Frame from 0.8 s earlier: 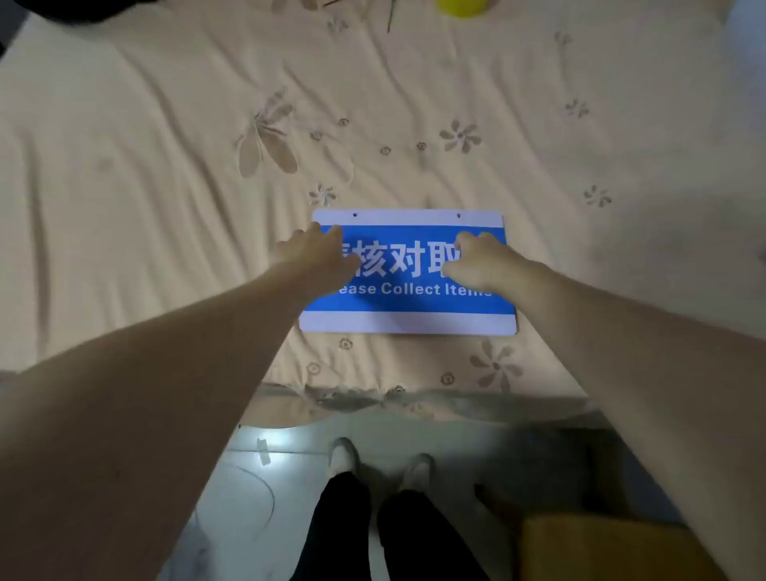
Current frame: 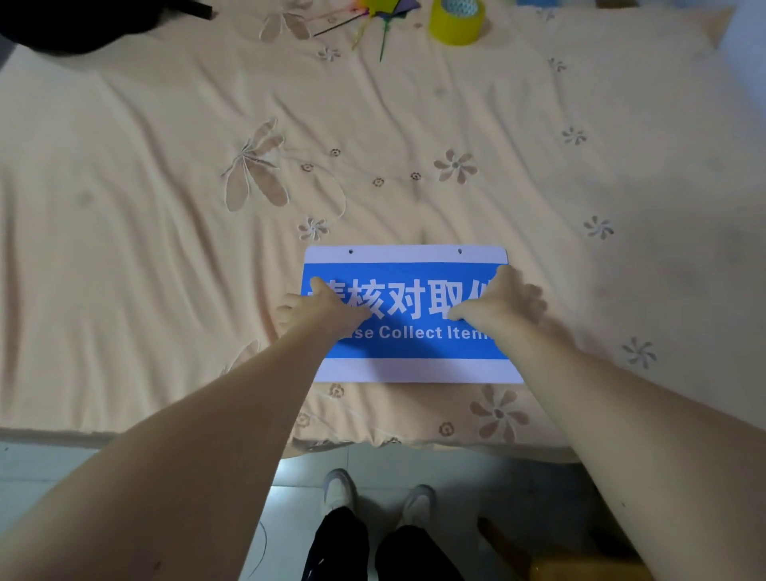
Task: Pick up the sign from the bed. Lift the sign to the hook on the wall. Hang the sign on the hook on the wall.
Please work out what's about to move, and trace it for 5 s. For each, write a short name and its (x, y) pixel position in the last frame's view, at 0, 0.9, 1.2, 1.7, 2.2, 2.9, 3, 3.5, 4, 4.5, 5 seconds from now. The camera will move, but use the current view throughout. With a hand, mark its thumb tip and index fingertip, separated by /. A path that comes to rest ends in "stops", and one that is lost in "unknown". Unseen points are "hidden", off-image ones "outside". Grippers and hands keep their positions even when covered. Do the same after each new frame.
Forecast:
blue and white sign: (407, 311) outside hidden hidden hidden hidden hidden hidden hidden hidden hidden
left hand: (369, 306)/(312, 285) outside unknown

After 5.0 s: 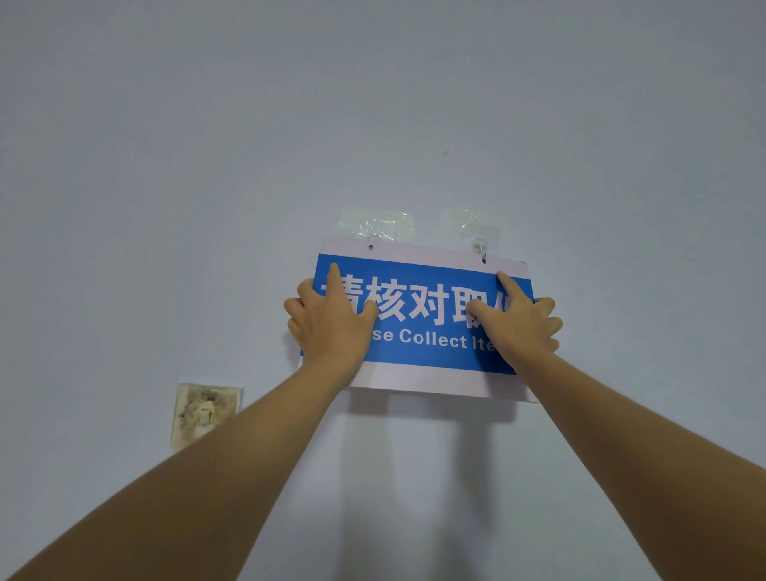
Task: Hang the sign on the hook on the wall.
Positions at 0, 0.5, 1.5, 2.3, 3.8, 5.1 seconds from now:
left hand: (367, 295)/(326, 261) (370, 290)/(330, 255) (366, 287)/(329, 255) (359, 275)/(325, 253) (360, 271)/(329, 250) (368, 320)/(330, 277)
right hand: (472, 298)/(504, 271) (473, 297)/(507, 272) (479, 290)/(508, 267) (474, 289)/(498, 265) (478, 288)/(504, 270) (474, 319)/(503, 289)

